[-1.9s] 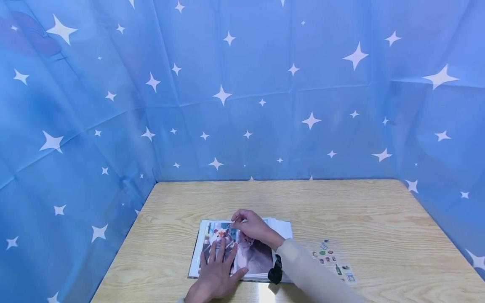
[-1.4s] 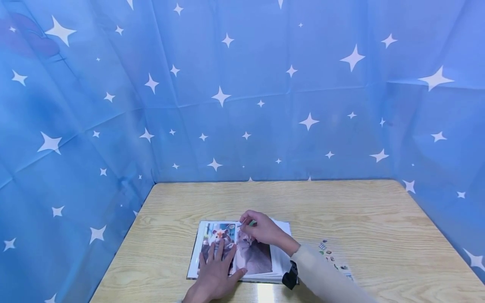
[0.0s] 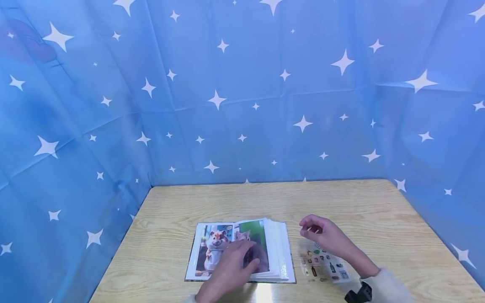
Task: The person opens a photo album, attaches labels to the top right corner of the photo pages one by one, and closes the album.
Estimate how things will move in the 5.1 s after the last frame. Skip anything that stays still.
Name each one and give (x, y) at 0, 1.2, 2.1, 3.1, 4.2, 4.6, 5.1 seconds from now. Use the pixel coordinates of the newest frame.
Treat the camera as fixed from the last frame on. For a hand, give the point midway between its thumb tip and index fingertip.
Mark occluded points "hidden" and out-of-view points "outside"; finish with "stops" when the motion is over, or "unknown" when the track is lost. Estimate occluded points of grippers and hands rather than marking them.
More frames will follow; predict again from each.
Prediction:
clear sticker sheet: (324, 263) (324, 263) (324, 260) (325, 258) (323, 248) (318, 248) (314, 255)
small pale label sticker: (318, 244) (318, 244) (320, 242) (320, 240) (314, 230) (308, 231) (300, 241)
left hand: (263, 253) (316, 282) (315, 282) (316, 276) (295, 238) (293, 232) (297, 233)
right hand: (306, 231) (332, 245) (330, 242) (334, 234) (331, 222) (326, 223) (314, 228)

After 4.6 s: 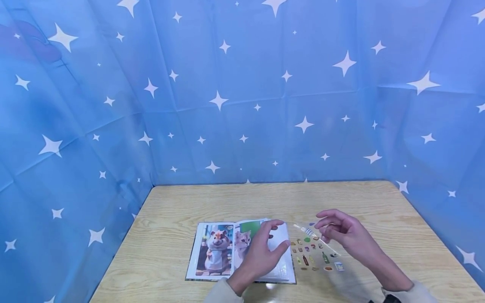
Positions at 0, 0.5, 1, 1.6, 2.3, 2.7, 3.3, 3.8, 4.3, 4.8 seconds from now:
clear sticker sheet: (316, 249) (312, 256) (305, 258) (297, 252) (298, 254) stops
small pale label sticker: (308, 231) (300, 242) (296, 243) (292, 236) hidden hidden hidden hidden (295, 238) (299, 237)
right hand: (326, 224) (314, 229) (312, 230) (312, 227) (297, 239) (298, 239) (300, 238) (302, 236) (303, 235) (306, 234)

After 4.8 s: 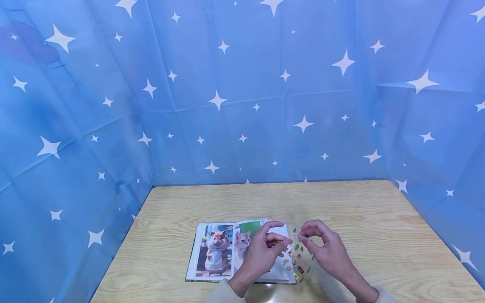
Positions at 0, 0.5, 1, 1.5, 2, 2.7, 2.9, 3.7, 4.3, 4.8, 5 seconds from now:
clear sticker sheet: (297, 256) (299, 253) (299, 252) (304, 251) (308, 253) (317, 257) (319, 259) (319, 251) stops
left hand: (293, 234) (291, 233) (293, 233) (296, 233) (300, 235) (307, 246) (308, 247) (307, 247) (290, 238) (277, 243) (274, 244)
right hand: (306, 234) (311, 232) (311, 232) (313, 231) (315, 231) (316, 232) (316, 232) (314, 231) (311, 230) stops

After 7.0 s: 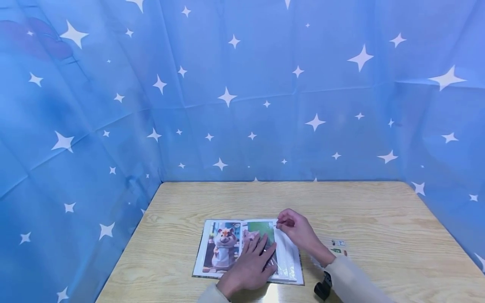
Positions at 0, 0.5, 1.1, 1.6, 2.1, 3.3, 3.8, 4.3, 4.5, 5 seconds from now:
right hand: (284, 224) (277, 222) (273, 224) stops

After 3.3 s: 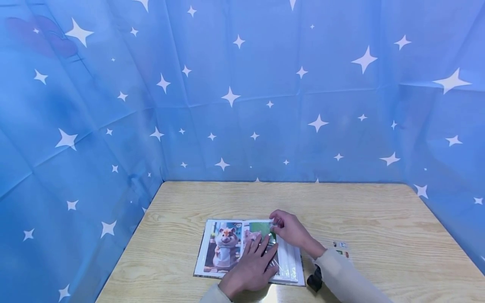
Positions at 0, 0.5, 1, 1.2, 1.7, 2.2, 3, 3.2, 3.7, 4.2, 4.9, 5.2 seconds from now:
right hand: (277, 224) (277, 224) (276, 226) (276, 226) (276, 226) (277, 224) (281, 224) (281, 226) (282, 234) (284, 244) (286, 245) unknown

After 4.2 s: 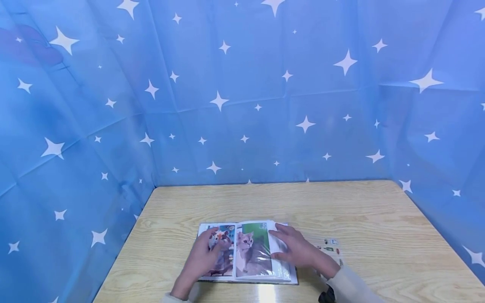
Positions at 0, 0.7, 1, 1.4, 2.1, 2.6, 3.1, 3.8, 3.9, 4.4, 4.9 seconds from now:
photo album: (242, 252) (242, 252) (243, 251) (242, 251) (244, 249) (249, 249) (257, 249) (264, 250) stops
left hand: (227, 235) (203, 236) (202, 234) (201, 234) (204, 228) (216, 225) (230, 220) (259, 222) (262, 223) (278, 230) (281, 238)

